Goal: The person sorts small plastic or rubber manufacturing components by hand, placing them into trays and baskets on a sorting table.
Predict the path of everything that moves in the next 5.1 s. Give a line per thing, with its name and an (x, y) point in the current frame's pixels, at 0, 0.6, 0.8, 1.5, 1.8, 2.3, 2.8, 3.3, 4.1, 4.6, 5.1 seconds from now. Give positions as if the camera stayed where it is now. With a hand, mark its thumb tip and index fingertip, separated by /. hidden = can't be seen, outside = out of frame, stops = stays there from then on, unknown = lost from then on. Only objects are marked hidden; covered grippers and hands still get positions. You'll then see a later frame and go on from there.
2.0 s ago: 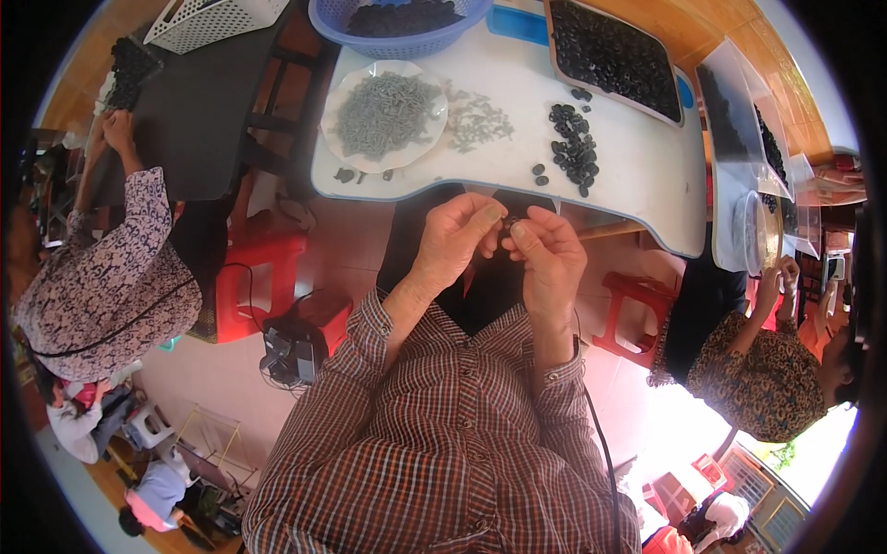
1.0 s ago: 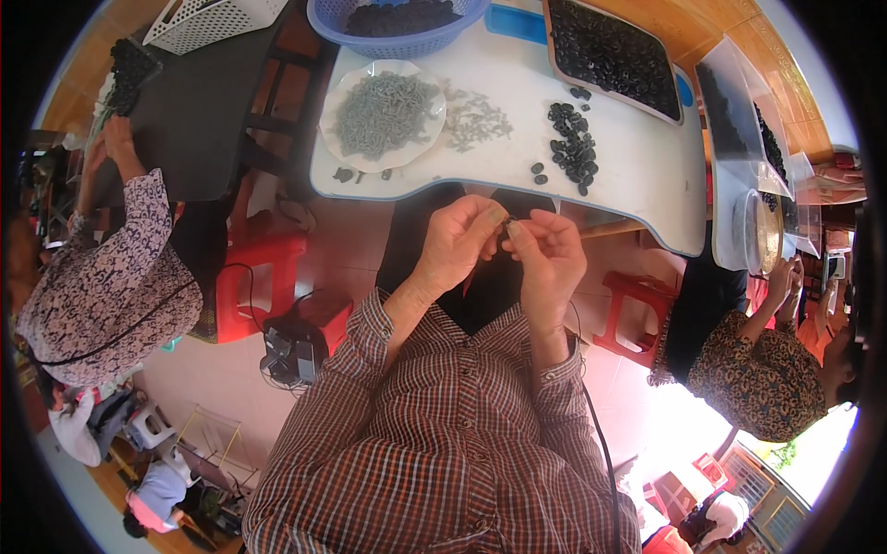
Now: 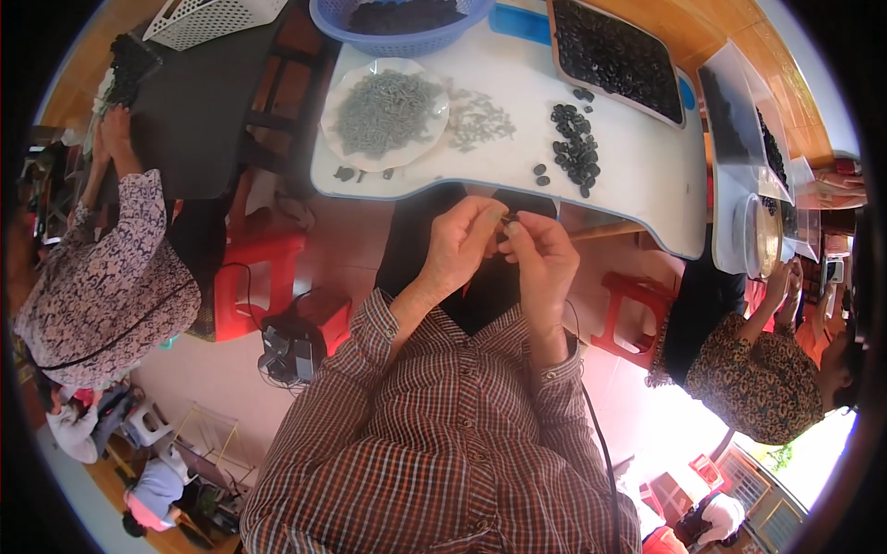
small black plastic insert: (507, 219) (509, 222) (510, 221) (540, 226) (548, 226) (549, 226) (557, 228) (549, 231) (531, 232) stops
black oval plastic shell: (542, 180) (542, 180) (542, 180) (542, 180) (544, 181) (547, 183) (543, 191) (528, 218) (521, 223) stops
left hand: (499, 213)/(502, 216) (503, 215)/(501, 219) (503, 214)/(502, 219) (531, 196)/(528, 190) (544, 190)/(541, 181) (544, 189)/(544, 178) (540, 195)/(542, 185) (521, 228)/(533, 202) (517, 237)/(529, 211) stops
right hand: (514, 226)/(516, 219) (514, 231)/(516, 221) (515, 229)/(518, 219) (544, 234)/(547, 222) (554, 234)/(555, 224) (554, 235)/(555, 225) (561, 236)/(563, 226) (557, 239)/(558, 227) (540, 240)/(543, 225) stops

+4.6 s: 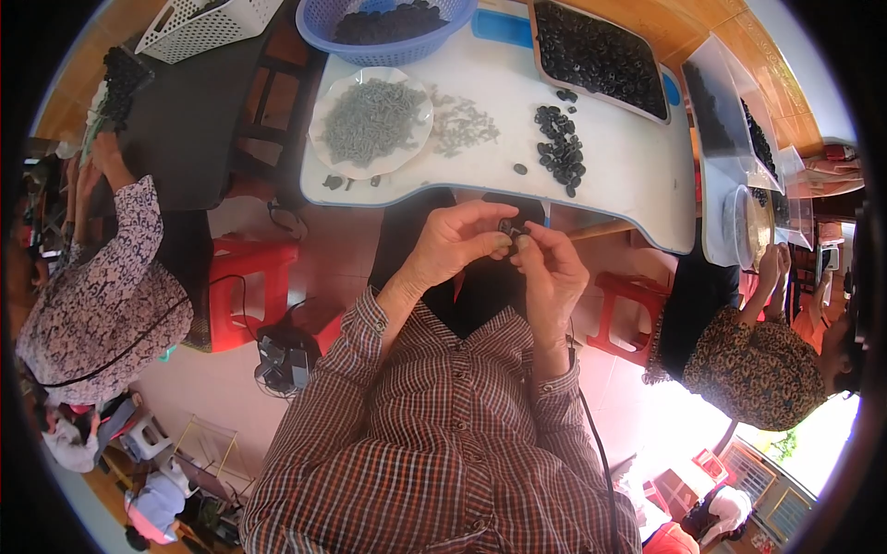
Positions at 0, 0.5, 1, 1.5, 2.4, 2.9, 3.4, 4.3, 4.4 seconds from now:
black oval plastic shell: (506, 226) (506, 228) (508, 231) (509, 233) (503, 236) (500, 240) stops
left hand: (502, 240)/(513, 212) (502, 242)/(515, 216) (505, 244)/(514, 221) (506, 243)/(515, 222) (500, 248)/(510, 228) (496, 251)/(506, 233) stops
right hand: (525, 240)/(528, 227) (523, 241)/(526, 227) (523, 242)/(522, 229) (521, 242)/(517, 231) (519, 243)/(510, 243) (515, 245)/(508, 245) (515, 242)/(509, 242) (514, 242)/(510, 249) (514, 242)/(510, 249)

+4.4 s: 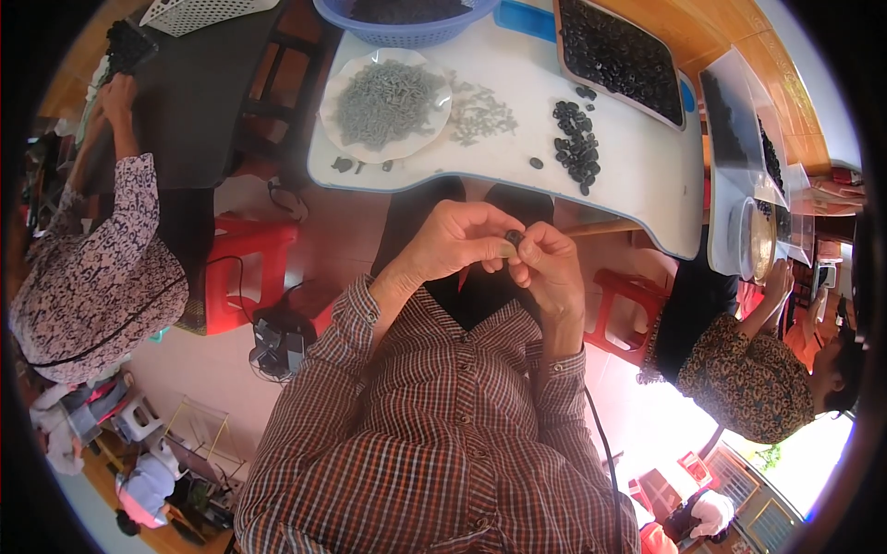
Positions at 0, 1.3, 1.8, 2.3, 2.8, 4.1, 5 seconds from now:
black oval plastic shell: (513, 237) (512, 235) (511, 236) (511, 238) (511, 246) (518, 240) (525, 263)
left hand: (511, 248)/(519, 229) (512, 245)/(517, 228) (509, 246)/(517, 230) (511, 247)/(517, 230) (510, 256)/(518, 243) (515, 253)/(523, 229) (522, 274)/(531, 256)
right hand: (528, 238)/(523, 245) (528, 239)/(521, 246) (526, 240)/(520, 248) (522, 241)/(520, 247) (521, 249)/(520, 256) (534, 245)/(527, 248) (537, 262)/(535, 267)

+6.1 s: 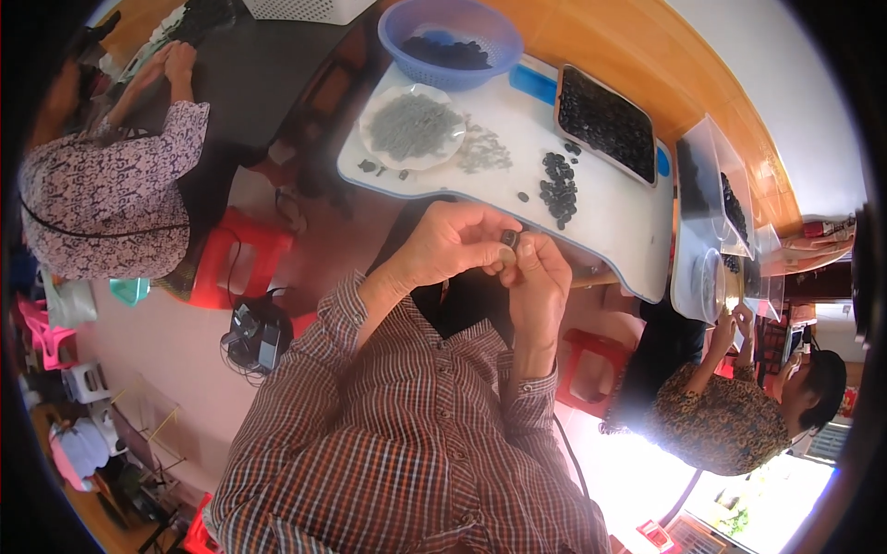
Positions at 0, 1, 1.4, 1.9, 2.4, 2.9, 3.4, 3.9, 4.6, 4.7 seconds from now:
left hand: (510, 252)/(518, 230) (499, 263)/(511, 237) (500, 250)/(507, 230) (494, 213)/(497, 237) (503, 220)/(504, 226) (467, 68)/(461, 75) (524, 184)/(525, 180) (530, 201)/(540, 199) (541, 218)/(536, 213) (538, 214)/(534, 211)
right hand: (527, 239)/(516, 245) (519, 248)/(511, 256) (516, 245)/(512, 243) (519, 234)/(512, 237) (516, 231)/(508, 237) (494, 243)/(489, 246) (499, 243)/(497, 246) (501, 246)/(501, 249) (507, 249)/(505, 251) (509, 248)/(507, 251)

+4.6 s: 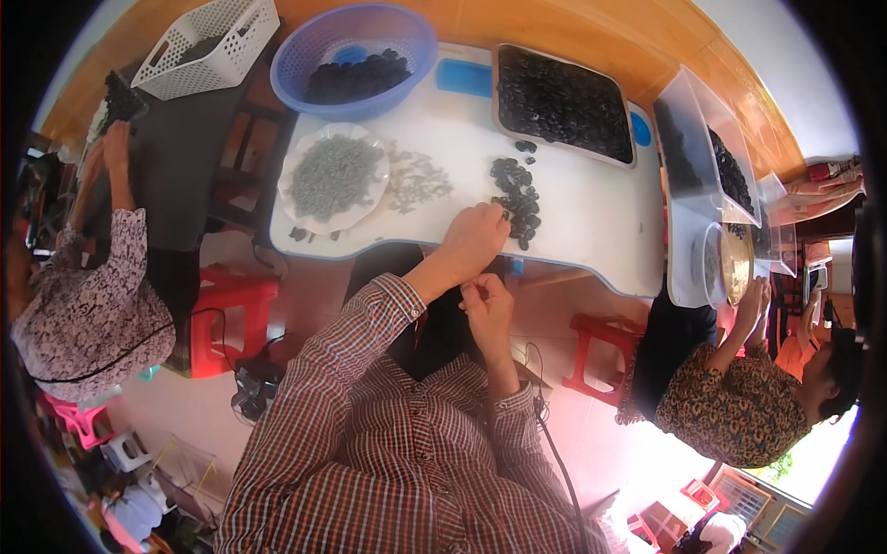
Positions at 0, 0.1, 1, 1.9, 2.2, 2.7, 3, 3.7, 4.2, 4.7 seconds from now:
small black plastic insert: hidden hidden (465, 276) (459, 274) (454, 290) (445, 291) (446, 300) (444, 299) (443, 307) (448, 313)
left hand: (500, 236)/(494, 231) (497, 232)/(491, 230) (460, 273)/(459, 276) (447, 268)/(455, 281) (448, 282)/(450, 286) (440, 287)/(444, 293) (441, 293)/(443, 295) (438, 293)/(443, 297) (433, 304)/(439, 309) (437, 311)/(445, 316)
right hand: (466, 281)/(466, 282) (468, 280)/(468, 281) (470, 279)/(471, 281) (468, 280)/(466, 272) (459, 290)/(458, 279) (451, 295)/(449, 283) (452, 299)/(448, 289) (450, 301)/(450, 288) (447, 311)/(445, 309) (458, 314)/(452, 311)

